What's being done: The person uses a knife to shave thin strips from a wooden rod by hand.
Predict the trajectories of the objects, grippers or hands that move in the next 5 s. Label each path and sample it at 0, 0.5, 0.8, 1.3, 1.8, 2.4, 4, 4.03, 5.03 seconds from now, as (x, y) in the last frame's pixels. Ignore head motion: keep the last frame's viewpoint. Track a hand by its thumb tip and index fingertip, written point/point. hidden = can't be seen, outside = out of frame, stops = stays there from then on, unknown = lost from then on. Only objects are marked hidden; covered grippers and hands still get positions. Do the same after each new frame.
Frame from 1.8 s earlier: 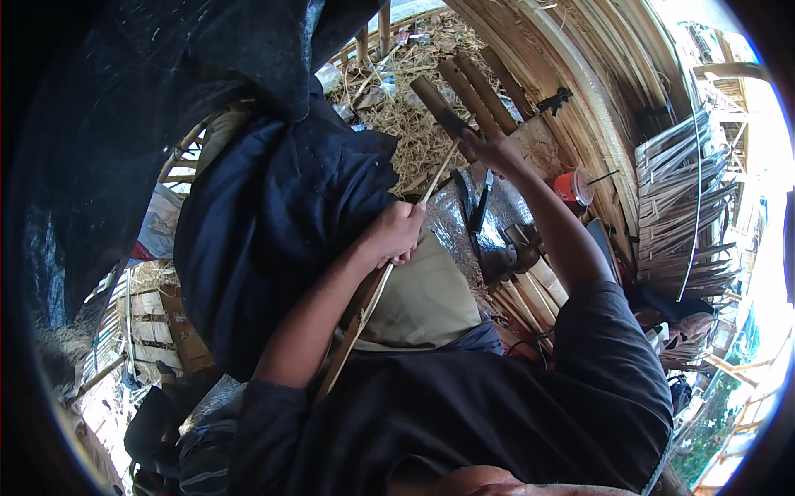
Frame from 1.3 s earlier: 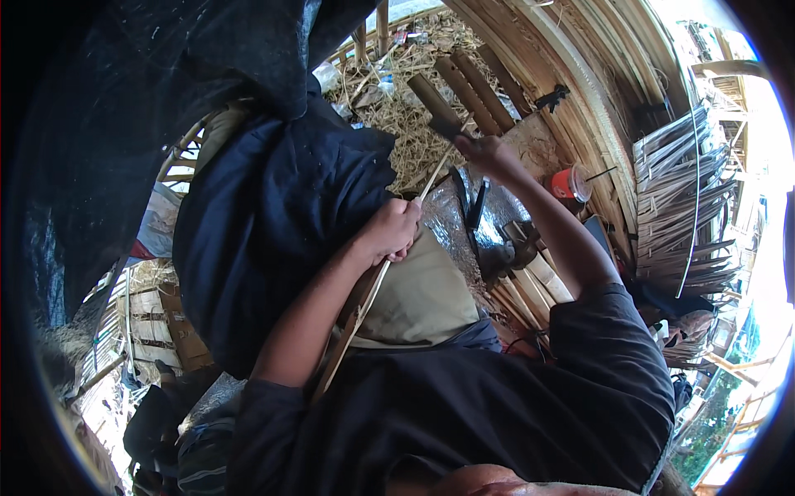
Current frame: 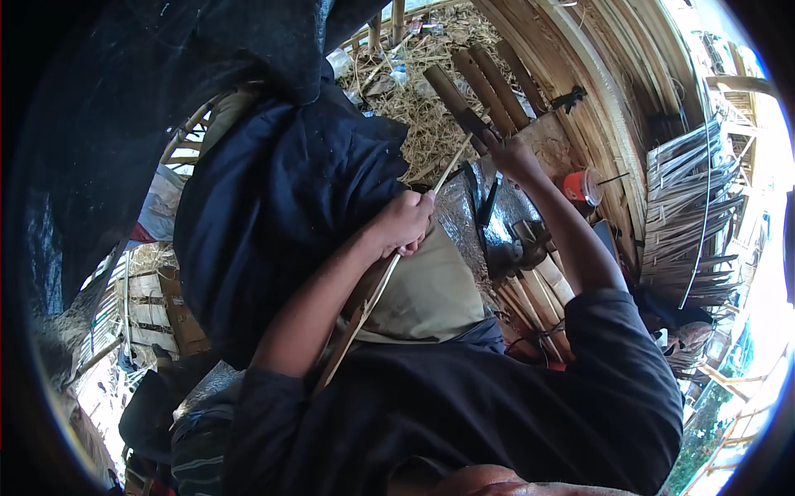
long thin bamboo strip: (405, 242) (406, 244) (405, 243) (408, 241) (405, 239) (426, 214) (424, 209) (425, 207) (450, 186)
flat-bladed knife with long metal handle: (494, 141) (494, 146) (474, 162) (475, 162) (458, 170) (497, 141) (491, 140) (498, 134) (542, 95)
right hand: (471, 148)/(484, 141) (480, 138)/(487, 158) (481, 144)/(487, 167) (474, 147)/(479, 168) (447, 153)/(459, 184) (502, 123)/(491, 161) (482, 126)/(491, 172) (488, 121)/(495, 169) (532, 80)/(542, 115)

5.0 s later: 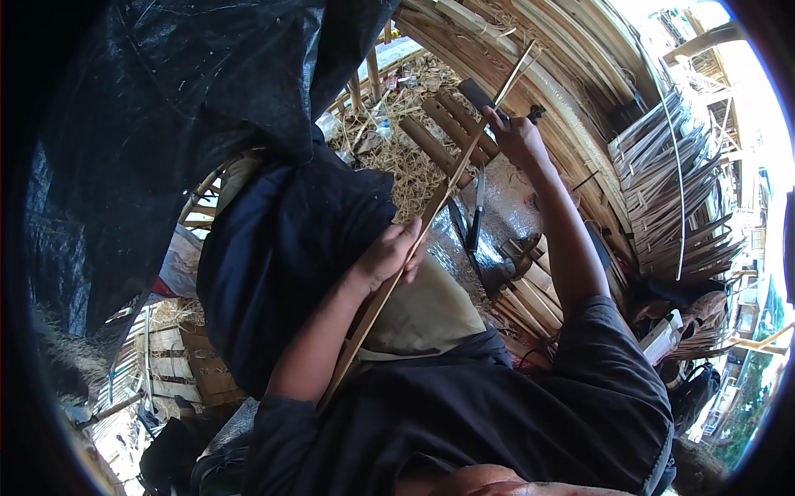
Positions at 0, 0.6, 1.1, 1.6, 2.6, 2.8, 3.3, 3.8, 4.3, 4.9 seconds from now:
long thin bamboo strip: (430, 216) (431, 217) (429, 220) (428, 218) (439, 216) (439, 216) (434, 218) (434, 215) (442, 207) (449, 205)
flat-bladed knife with long metal handle: (501, 122) (478, 158) (467, 183) (468, 183) (576, 193) (562, 174) (463, 91) (517, 105) (518, 131) (514, 130)
right hand: (487, 110)/(505, 140) (466, 153)/(488, 179) (458, 162)/(475, 200) (463, 161)/(476, 203) (581, 200)/(575, 225) (568, 169)/(565, 202) (480, 46)/(450, 80) (507, 96)/(521, 128) (506, 118)/(517, 144) (512, 119)/(527, 147)

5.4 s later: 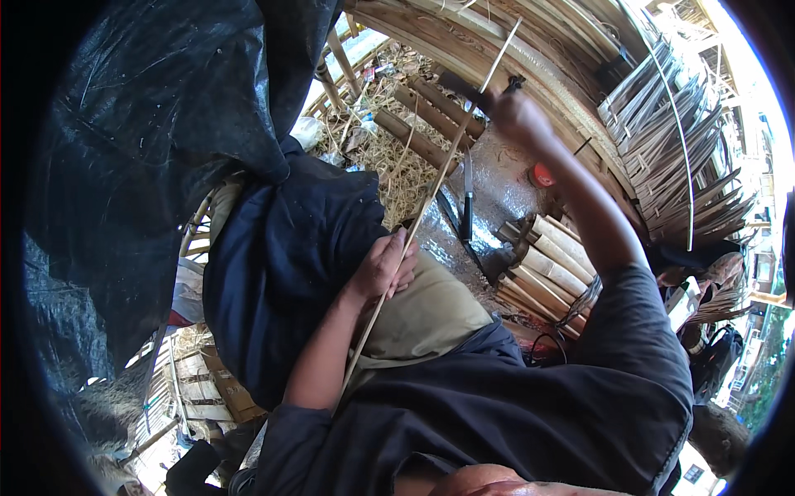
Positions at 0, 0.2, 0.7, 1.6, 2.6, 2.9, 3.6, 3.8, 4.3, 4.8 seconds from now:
flat-bladed knife with long metal handle: (489, 104) (511, 92) (514, 93) (486, 113) (470, 130) (465, 147) (476, 141) (457, 166) stops
right hand: (488, 97)/(503, 111) (511, 72)/(518, 106) (515, 74)/(519, 105) (481, 96)/(493, 120) (473, 112)/(484, 141) (467, 128)/(477, 154) (483, 121)/(484, 154) (460, 143)/(465, 174) (463, 131)/(470, 163) (459, 137)/(470, 173)

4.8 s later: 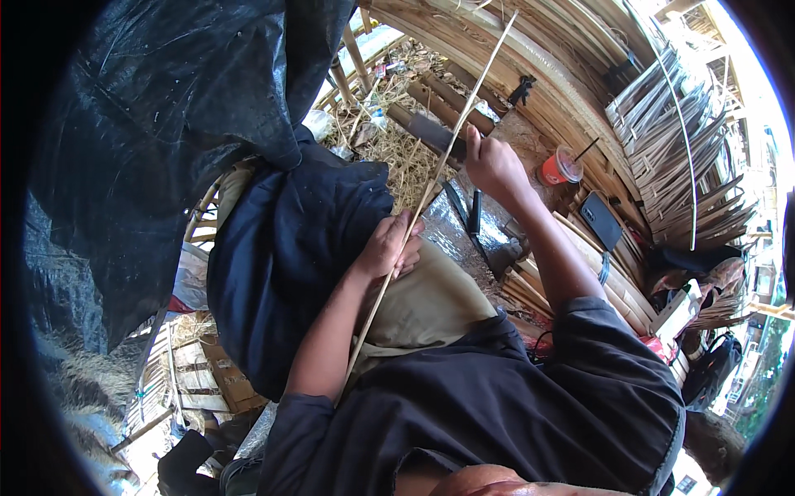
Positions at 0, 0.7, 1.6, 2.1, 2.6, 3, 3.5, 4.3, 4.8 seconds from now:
long thin bamboo strip: (427, 192) (424, 195) (421, 191) (422, 182) (415, 194) (424, 185) (426, 182) (411, 227) (406, 229)
flat-bladed knife with long metal handle: (467, 153) (454, 178) (452, 188) (620, 149) (473, 133) (510, 141) (507, 143) (470, 170) (455, 191)
left hand: (406, 208)/(413, 237) (406, 207)/(412, 235) (405, 203)/(412, 231) (401, 200)/(409, 227) (400, 202)/(418, 225) (397, 172)/(422, 199) (418, 179)/(428, 201) (401, 235)/(415, 250) (400, 229)/(408, 244)
right hand: (470, 129)/(480, 166) (455, 149)/(464, 194) (446, 155)/(460, 206) (665, 190)/(601, 133) (461, 146)/(463, 132) (496, 159)/(491, 154) (493, 155)/(489, 152) (465, 189)/(476, 195) (460, 207)/(460, 195)

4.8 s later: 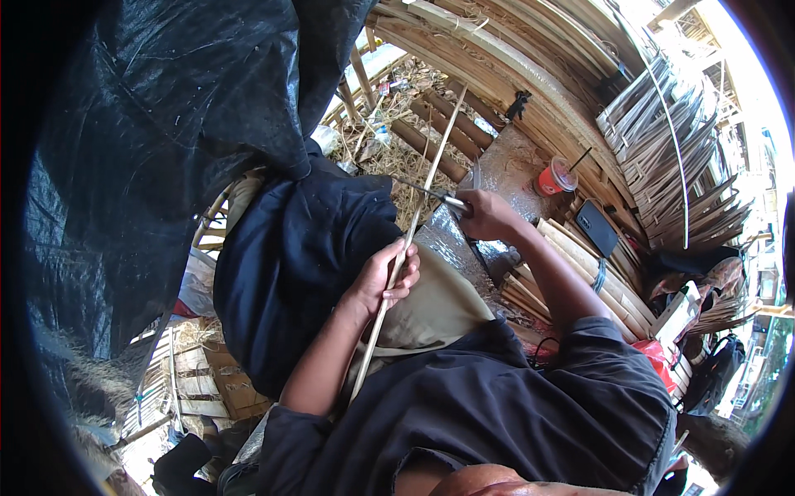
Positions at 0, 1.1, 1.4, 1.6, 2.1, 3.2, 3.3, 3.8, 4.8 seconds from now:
long thin bamboo strip: (409, 237) (416, 240) (412, 250) (414, 240) hidden (399, 250) (398, 249) (398, 244) (405, 251)
flat-bladed knife with long metal handle: (455, 202) (448, 221) (475, 181) (456, 206) (457, 190) (437, 190) (439, 192) (444, 192) (444, 217)
right hand: (460, 217)/(459, 206) (461, 224)/(464, 221) (481, 190)/(484, 187) (468, 211)/(471, 208) (469, 193)/(471, 187) (455, 201)/(460, 201) (453, 209)/(461, 209) (436, 211)/(451, 207) (457, 215)/(457, 215)

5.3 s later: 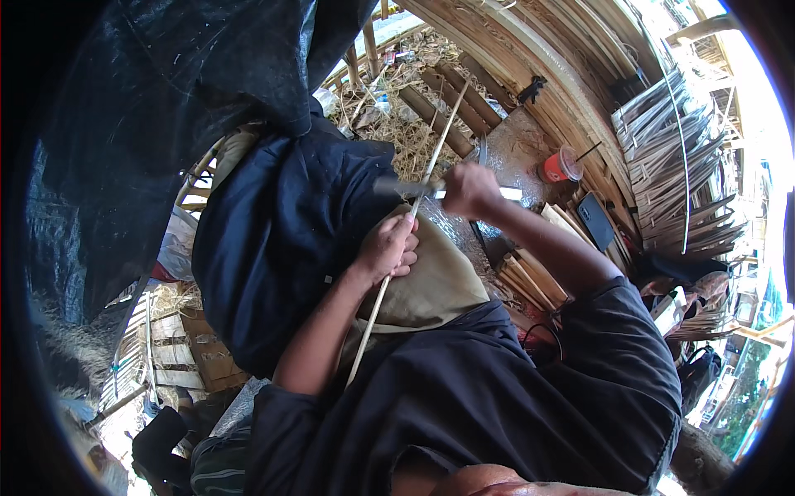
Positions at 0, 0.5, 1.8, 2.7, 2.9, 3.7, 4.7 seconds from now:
long thin bamboo strip: (409, 224) (406, 222) (398, 206) (394, 207) (392, 207) (394, 211) (388, 196)
flat-bladed knife with long metal handle: (442, 190) (457, 174) (438, 122) (430, 178) (438, 157) (479, 90) (477, 126)
left hand: (411, 211)/(415, 227) (408, 213)/(412, 229) (397, 200)/(403, 218) (395, 209)/(400, 227) (394, 204)/(399, 222) (392, 215)/(398, 233) (386, 204)/(391, 221)
right hand: (454, 190)/(455, 187) (467, 178)/(466, 174) (447, 128)/(449, 124) (443, 181)/(442, 177) (450, 162)/(451, 157) (480, 102)/(484, 93) (464, 129)/(471, 139)

